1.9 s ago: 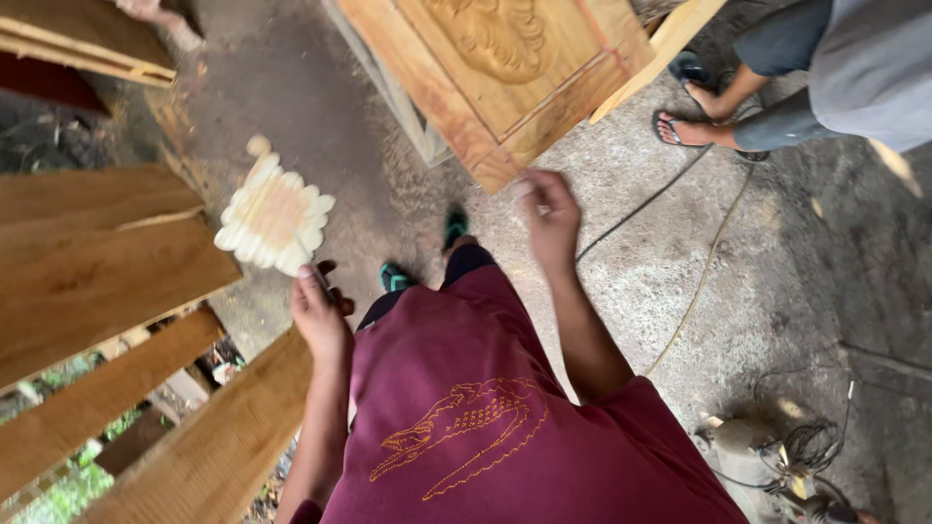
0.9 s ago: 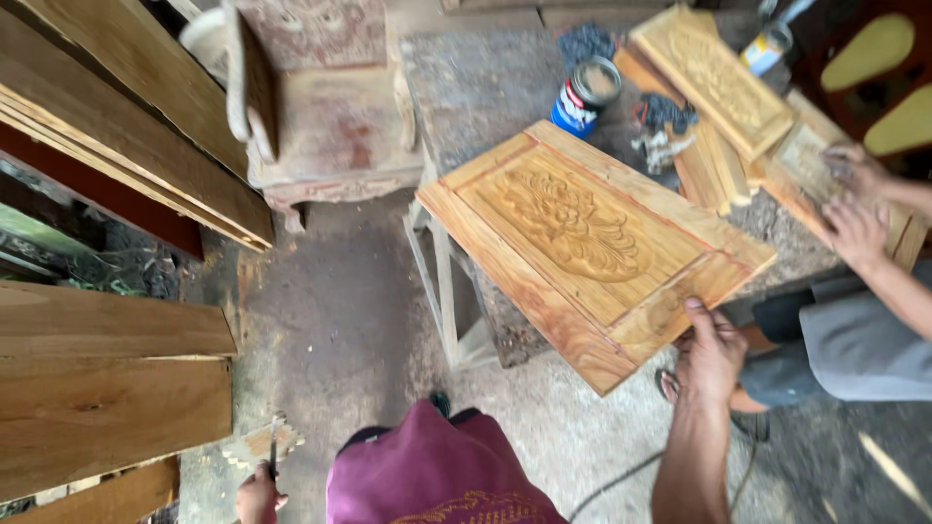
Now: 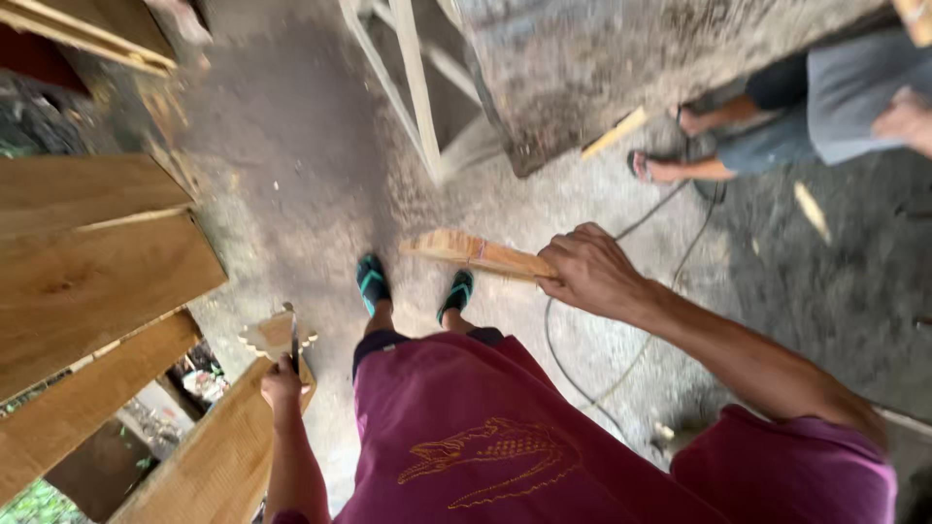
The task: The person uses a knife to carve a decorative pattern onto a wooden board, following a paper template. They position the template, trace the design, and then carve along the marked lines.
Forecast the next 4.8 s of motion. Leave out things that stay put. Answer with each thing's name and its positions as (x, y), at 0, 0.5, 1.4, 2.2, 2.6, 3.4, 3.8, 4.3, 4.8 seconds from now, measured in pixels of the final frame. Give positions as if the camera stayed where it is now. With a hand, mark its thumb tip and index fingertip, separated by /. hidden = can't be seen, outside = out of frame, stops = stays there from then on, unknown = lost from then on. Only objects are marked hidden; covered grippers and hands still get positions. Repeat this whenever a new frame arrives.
scalloped pale wooden cutout: (274, 333) (287, 316) (302, 378) (398, 465) (383, 426) (276, 310) (332, 251) (315, 267) (269, 220)
small knife with dark handle: (294, 346) (307, 330) (333, 388) (437, 459) (421, 426) (312, 322) (354, 276) (411, 233) (354, 233)
carved wooden door panel: (495, 259) (531, 265) (477, 184) (409, 179) (404, 180) (401, 169) stops
left hand: (284, 343)/(293, 362) (294, 318)/(300, 342) (316, 385)/(335, 400) (428, 476)/(449, 485) (414, 441)/(427, 451) (304, 337)/(317, 343) (341, 290)/(354, 297) (330, 290)/(347, 292) (294, 244)/(299, 236)
right hand: (545, 287)/(550, 273) (547, 271)/(548, 262) (475, 167)/(474, 158) (413, 164)/(404, 155) (411, 168)/(393, 136) (377, 251)/(369, 239) (351, 288)/(358, 287) (412, 245)/(412, 243) (360, 236)/(362, 239)

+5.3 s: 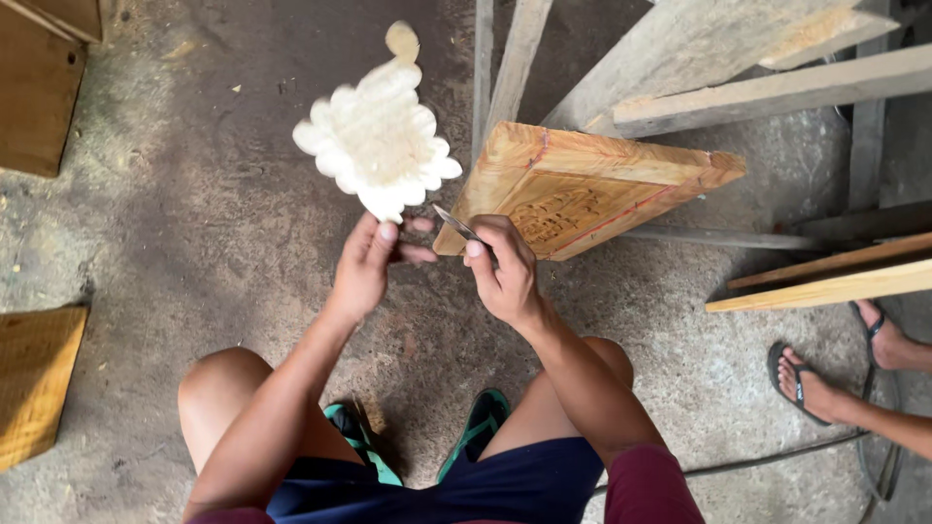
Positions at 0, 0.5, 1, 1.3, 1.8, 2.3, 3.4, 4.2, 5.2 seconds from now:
scalloped pale wooden cutout: (377, 140) (459, 183) (426, 183) (429, 188) (420, 185) (419, 186) (404, 187) (398, 181) (432, 197)
small knife with dark handle: (463, 230) (533, 227) (510, 233) (499, 227) (493, 227) (481, 231) (489, 215) (490, 213) (472, 229)
left hand: (388, 220)/(408, 205) (422, 239)/(440, 228) (418, 244)/(417, 232) (417, 245)/(416, 237) (408, 242)/(411, 234) (408, 243)/(412, 232) (394, 246)/(397, 229) (406, 246)/(393, 221) (428, 259)/(427, 228)
right hand: (472, 242)/(472, 229) (540, 244)/(546, 229) (523, 246)/(528, 233) (512, 246)/(516, 233) (495, 249)/(499, 239) (492, 251)/(495, 239) (491, 241)/(493, 229) (495, 234)/(500, 224) (487, 245)/(489, 233)

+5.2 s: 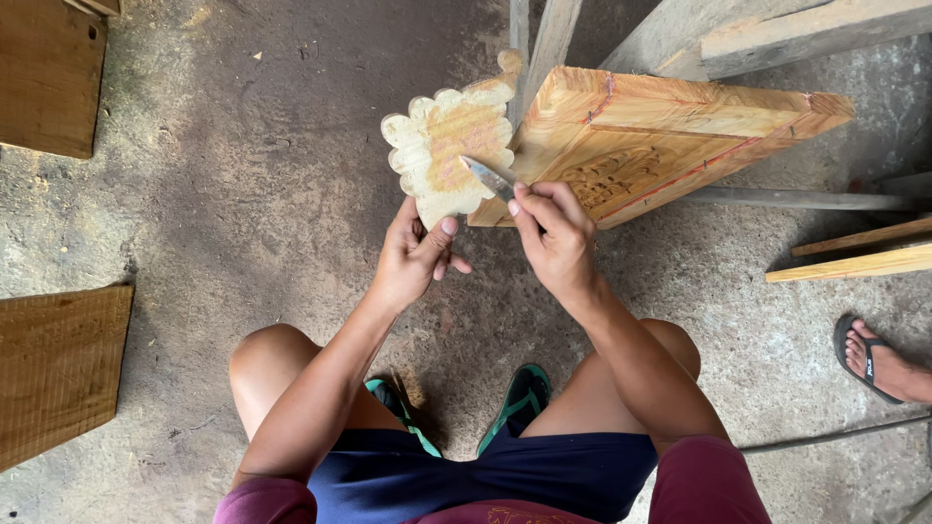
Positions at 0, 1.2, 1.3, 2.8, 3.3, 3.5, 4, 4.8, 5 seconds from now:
scalloped pale wooden cutout: (451, 150) (451, 149) (451, 150) (458, 155) (466, 165) (462, 165) (457, 158) (430, 158) (449, 166)
small knife with dark handle: (497, 183) (477, 197) (464, 211) (473, 188) (503, 161) (500, 161) (448, 204) (505, 175) (524, 152)
left hand: (451, 218)/(448, 185) (454, 220)/(447, 184) (454, 220)/(447, 184) (458, 226)/(454, 193) (467, 234)/(460, 197) (467, 238)/(459, 201) (460, 235)/(448, 200) (442, 230)/(433, 199) (447, 238)/(440, 203)
right hand: (514, 200)/(516, 187) (495, 217)/(495, 203) (493, 219)/(492, 204) (500, 203)/(501, 185) (519, 191)/(521, 173) (514, 197)/(515, 176) (487, 208)/(486, 189) (520, 198)/(526, 180) (543, 180)/(552, 162)

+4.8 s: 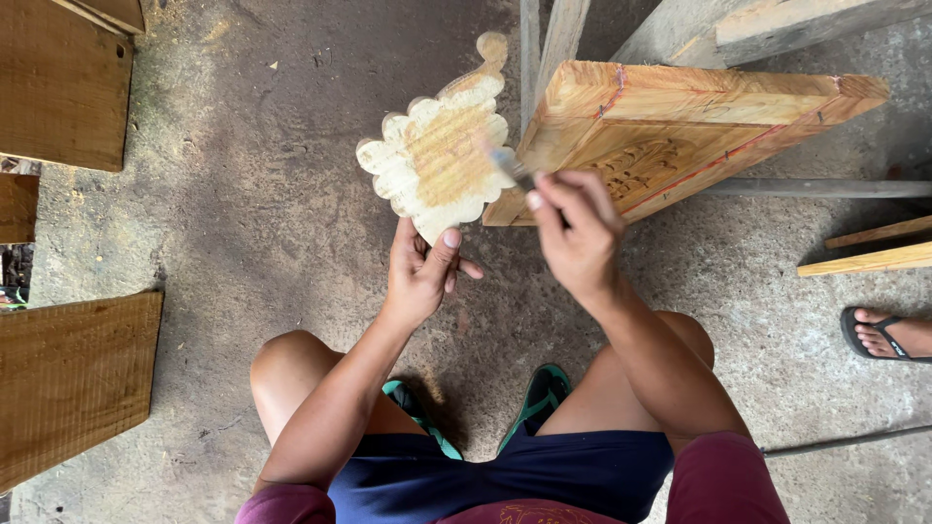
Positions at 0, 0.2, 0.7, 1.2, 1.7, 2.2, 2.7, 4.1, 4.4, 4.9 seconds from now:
scalloped pale wooden cutout: (441, 157) (460, 165) (434, 154) (445, 149) (482, 165) (395, 131) (407, 136) (430, 257) (439, 261) (397, 213)
small knife with dark handle: (517, 173) (535, 149) (520, 162) (520, 171) (486, 185) (562, 173) (605, 165) (517, 233) (528, 228) (490, 256)
left hand: (454, 230)/(444, 198) (459, 237)/(452, 203) (443, 228)/(434, 197) (454, 228)/(443, 193) (476, 235)/(468, 202) (363, 190)/(366, 174) (352, 176)/(352, 149) (346, 173)/(406, 188) (353, 175)/(434, 190) (312, 168)/(384, 149)
right hand: (532, 196)/(538, 178) (555, 177)/(564, 159) (537, 188)/(544, 170) (533, 192)/(538, 178) (519, 202)/(520, 188) (574, 185)/(585, 171) (617, 180)/(627, 171) (492, 282)/(517, 223) (502, 275)/(530, 215) (511, 258)/(504, 250)

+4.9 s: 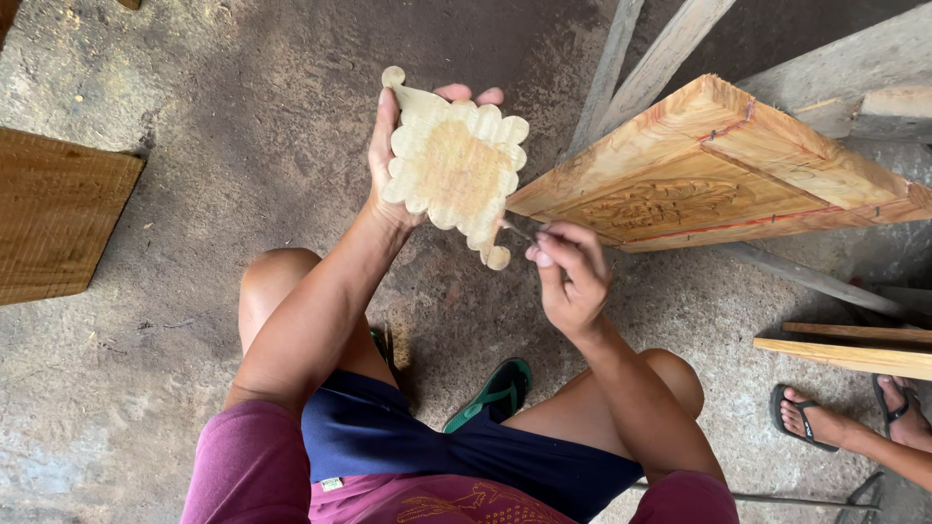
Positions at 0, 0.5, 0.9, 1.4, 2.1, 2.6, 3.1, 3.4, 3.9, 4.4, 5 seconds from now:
scalloped pale wooden cutout: (456, 163) (446, 165) (436, 158) (431, 149) (468, 182) (434, 162) (473, 182) (443, 165) (435, 161) (393, 144) (385, 156)
small knife with dark handle: (527, 236) (523, 235) (517, 230) (546, 216) (525, 238) (531, 237) (535, 223) (526, 228) (538, 215) (530, 226) (565, 219)
left hand: (384, 86)/(468, 93) (372, 92)/(453, 94) (355, 95)/(438, 90) (345, 86)/(427, 75) (395, 116)/(470, 114) (352, 104)/(426, 95) (396, 114)/(467, 112) (356, 104)/(433, 97) (356, 102)/(432, 95) (311, 87)/(389, 71) (296, 102)/(378, 94)
right hand: (547, 244)/(545, 234) (524, 257)/(520, 242) (525, 258)/(519, 243) (564, 238)/(569, 217) (523, 260)/(531, 231) (521, 253)/(531, 226) (535, 242)/(542, 226) (532, 246)/(536, 233) (535, 236)/(550, 214) (521, 239)/(523, 231) (552, 237)/(560, 220)

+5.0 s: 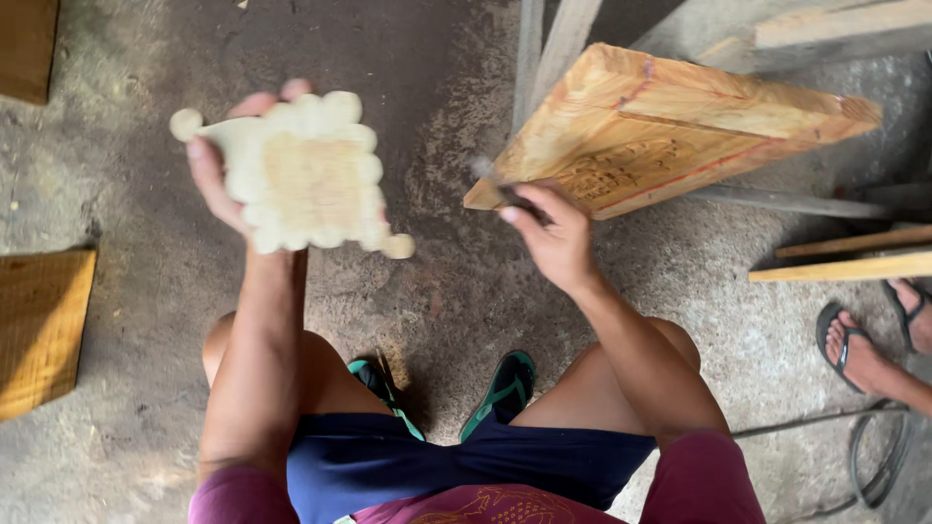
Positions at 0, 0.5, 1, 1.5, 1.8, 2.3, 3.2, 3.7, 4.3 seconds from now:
scalloped pale wooden cutout: (301, 173) (364, 169) (369, 173) (360, 154) (350, 157) (444, 52) (458, 53) (467, 65) (463, 78)
small knife with dark handle: (510, 195) (491, 233) (484, 238) (572, 205) (604, 157) (604, 153) (613, 100) (630, 171) (624, 164)
left hand: (192, 139)/(273, 112) (261, 120)/(343, 106) (271, 124)/(354, 110) (258, 113)/(328, 84) (239, 126)/(305, 86) outside outside (333, 7)/outside (334, 32)/outside
right hand: (502, 215)/(505, 198) (531, 243)/(509, 226) (522, 249)/(508, 234) (581, 215)/(587, 204) (614, 177)/(621, 169) (609, 177)/(613, 164) (617, 124)/(608, 149) (633, 197)/(644, 184) (616, 195)/(636, 164)

